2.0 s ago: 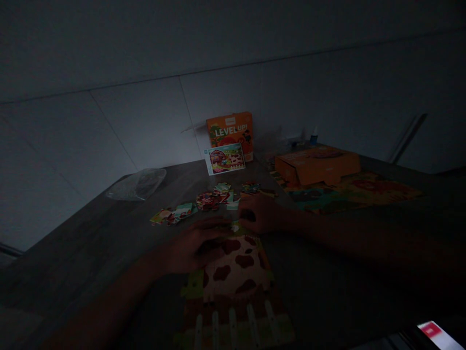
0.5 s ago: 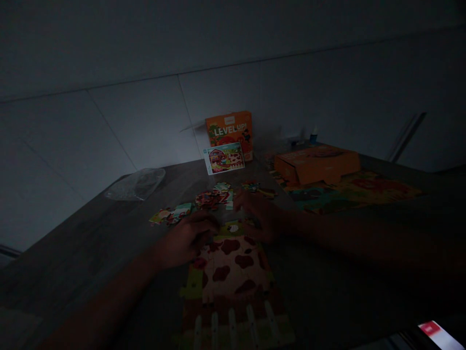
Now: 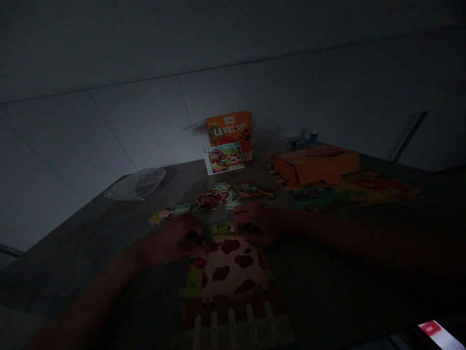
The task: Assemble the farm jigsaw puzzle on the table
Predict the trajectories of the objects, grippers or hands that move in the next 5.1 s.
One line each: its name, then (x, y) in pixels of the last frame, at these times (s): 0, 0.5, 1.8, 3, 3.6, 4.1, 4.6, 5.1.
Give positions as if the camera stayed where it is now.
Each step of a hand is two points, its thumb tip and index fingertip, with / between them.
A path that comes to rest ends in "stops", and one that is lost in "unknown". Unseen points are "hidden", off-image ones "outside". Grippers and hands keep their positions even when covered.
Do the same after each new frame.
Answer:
assembled cow puzzle section: (233, 286) (233, 285) (243, 285) stops
left hand: (205, 250)/(197, 244) (190, 256)/(189, 252) (200, 251)/(200, 250) (201, 251)/(212, 245) (201, 251)/(213, 245) (202, 251)/(212, 245) (201, 252)/(212, 245) (204, 252)/(223, 249)
right hand: (248, 235)/(242, 236) (249, 238)/(242, 247) (237, 261)/(215, 238) (237, 259)/(220, 240) (237, 260)/(219, 239) (237, 259)/(220, 240) (236, 258)/(223, 244) (236, 258)/(221, 246)

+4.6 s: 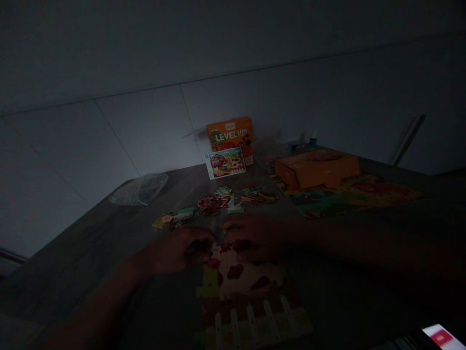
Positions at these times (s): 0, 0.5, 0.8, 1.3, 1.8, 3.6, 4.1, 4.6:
left hand: (205, 256)/(216, 249) (208, 256)/(227, 253) (207, 256)/(227, 253) (207, 257)/(228, 254) (207, 256)/(228, 253) (94, 169)/(108, 164) (81, 180)/(94, 165) (42, 181)/(99, 163)
right hand: (240, 262)/(226, 248) (240, 262)/(224, 250) (240, 262)/(225, 251) (240, 261)/(225, 251) (240, 261)/(225, 251) (232, 248)/(219, 223) unknown

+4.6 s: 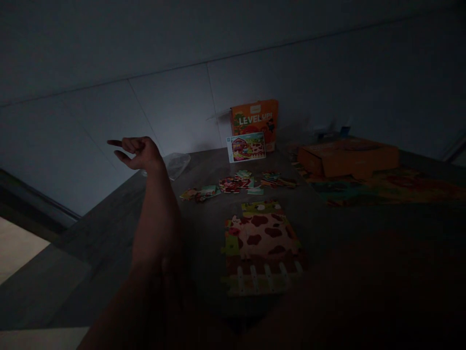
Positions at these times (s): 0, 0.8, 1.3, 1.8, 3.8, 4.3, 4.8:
left hand: (101, 149)/(141, 137) (124, 153)/(134, 136) (133, 154)/(133, 147) (136, 155)/(137, 145) (114, 148)/(99, 141) (116, 150)/(108, 144) (134, 158)/(128, 157)

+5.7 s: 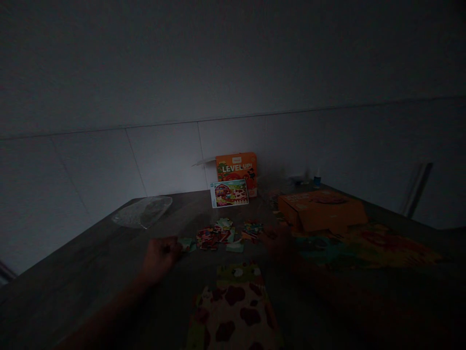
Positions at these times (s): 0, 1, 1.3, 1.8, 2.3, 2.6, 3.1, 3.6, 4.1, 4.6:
light blue sky puzzle piece: (186, 242) (186, 242) (187, 245) (233, 262) (231, 262) (236, 252) (240, 251) (237, 252) (243, 250) (241, 256)
left hand: (179, 239)/(168, 250) (184, 259)/(186, 224) (183, 253)/(189, 226) (224, 279)/(226, 238) (216, 262)/(224, 263) (218, 266)/(228, 268) (221, 282)/(235, 279) (218, 287)/(233, 250) (221, 289)/(237, 269) (222, 289)/(237, 270)
right hand: (260, 233)/(273, 244) (269, 231)/(281, 242) (267, 231)/(277, 244) (235, 273)/(222, 254) (239, 254)/(229, 248) (243, 246)/(239, 244) (251, 245)/(241, 241) (245, 245)/(238, 243) (255, 246)/(243, 239) (251, 254)/(242, 244)

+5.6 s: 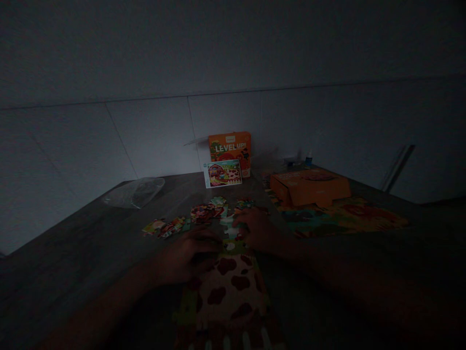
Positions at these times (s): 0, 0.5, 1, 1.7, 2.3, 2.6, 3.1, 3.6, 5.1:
left hand: (217, 262)/(228, 253) (214, 268)/(227, 259) (211, 257)/(224, 258) (208, 242)/(217, 233) (209, 244)/(217, 236) (210, 243)/(218, 236) (209, 244)/(218, 236) (192, 227)/(188, 219) (161, 225)/(152, 233)
right hand: (244, 233)/(233, 228) (242, 233)/(233, 231) (221, 281)/(214, 273) outside/(187, 349) outside/(189, 335) outside/(191, 332) (223, 313)/(212, 308) (237, 208)/(238, 205) (237, 212)/(236, 212)

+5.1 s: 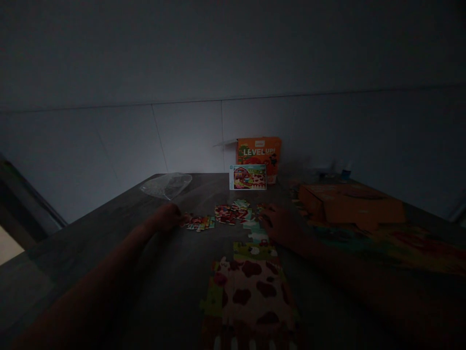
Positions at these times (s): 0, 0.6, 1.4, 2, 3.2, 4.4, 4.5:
pale blue and red puzzle piece: hidden hidden (250, 223) (255, 221) (247, 231) (246, 237) (247, 240)
left hand: (188, 218)/(179, 224) (191, 211)/(192, 210) (221, 237)/(227, 226) (222, 236)/(230, 225) (235, 251)/(249, 222) (232, 251)/(241, 254) (232, 251)/(244, 255)
right hand: (262, 218)/(260, 218) (264, 216)/(259, 215) (256, 226)/(251, 214) (256, 223)/(254, 218) (249, 236)/(238, 218) (259, 217)/(250, 217) (256, 218)/(250, 223)

